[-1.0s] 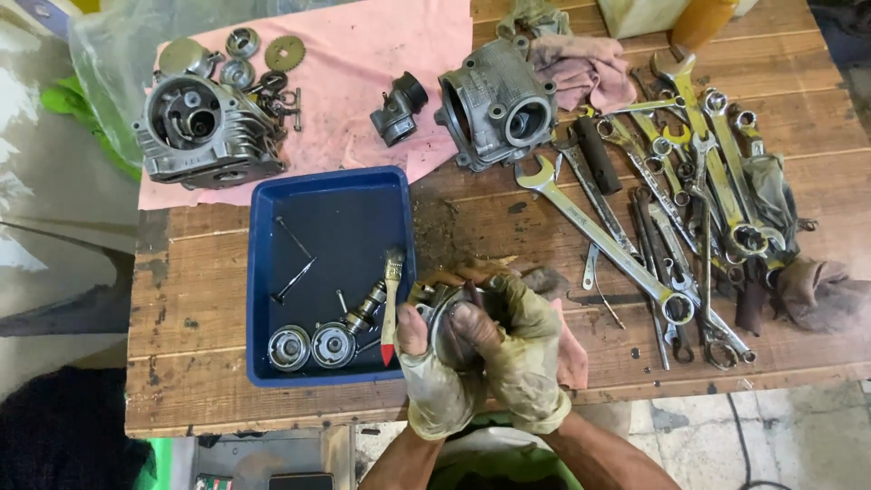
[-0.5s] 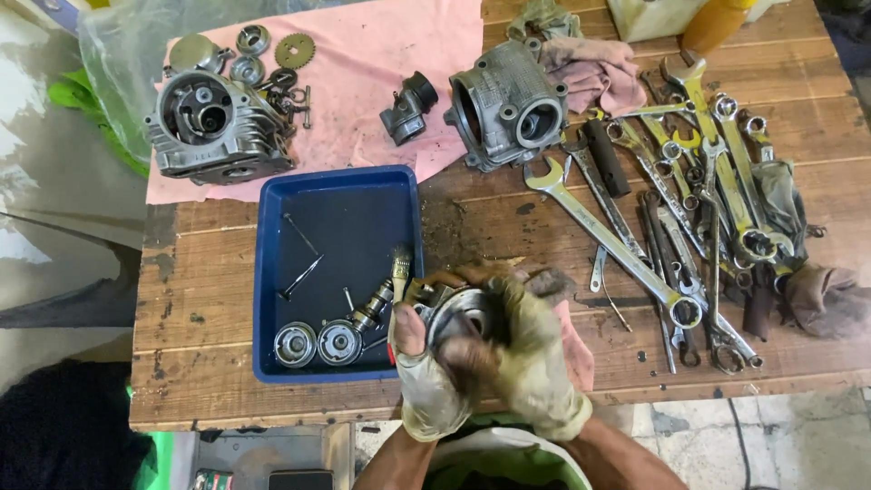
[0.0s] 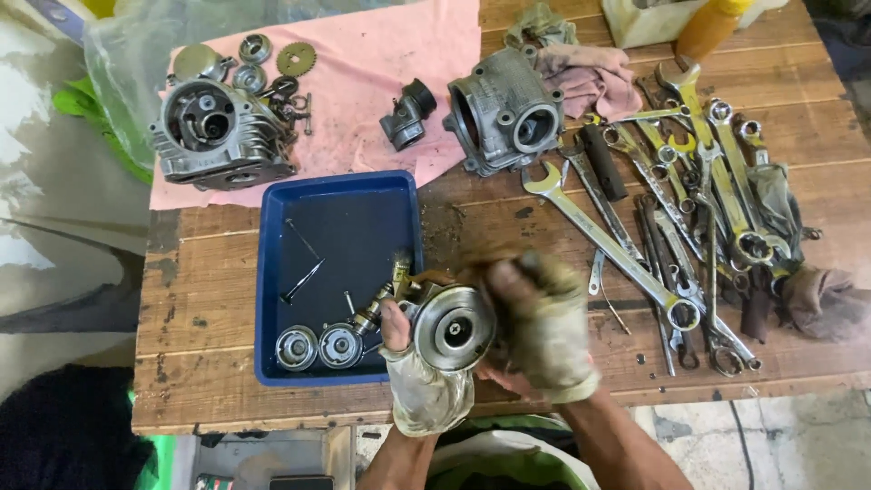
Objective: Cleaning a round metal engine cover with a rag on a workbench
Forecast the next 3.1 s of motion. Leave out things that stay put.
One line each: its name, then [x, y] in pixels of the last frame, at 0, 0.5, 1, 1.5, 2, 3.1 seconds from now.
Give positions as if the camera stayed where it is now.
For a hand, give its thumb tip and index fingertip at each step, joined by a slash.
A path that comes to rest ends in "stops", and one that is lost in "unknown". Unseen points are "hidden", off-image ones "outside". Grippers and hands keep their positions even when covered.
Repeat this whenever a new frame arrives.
left hand: [386, 310]/[496, 346] [398, 298]/[484, 308] [401, 294]/[459, 287] [403, 287]/[476, 282] [401, 287]/[467, 316] [404, 304]/[435, 274]
right hand: [490, 271]/[481, 260] [472, 327]/[494, 293] [466, 324]/[474, 284] [480, 297]/[469, 289] [438, 346]/[466, 277] [470, 296]/[474, 275]

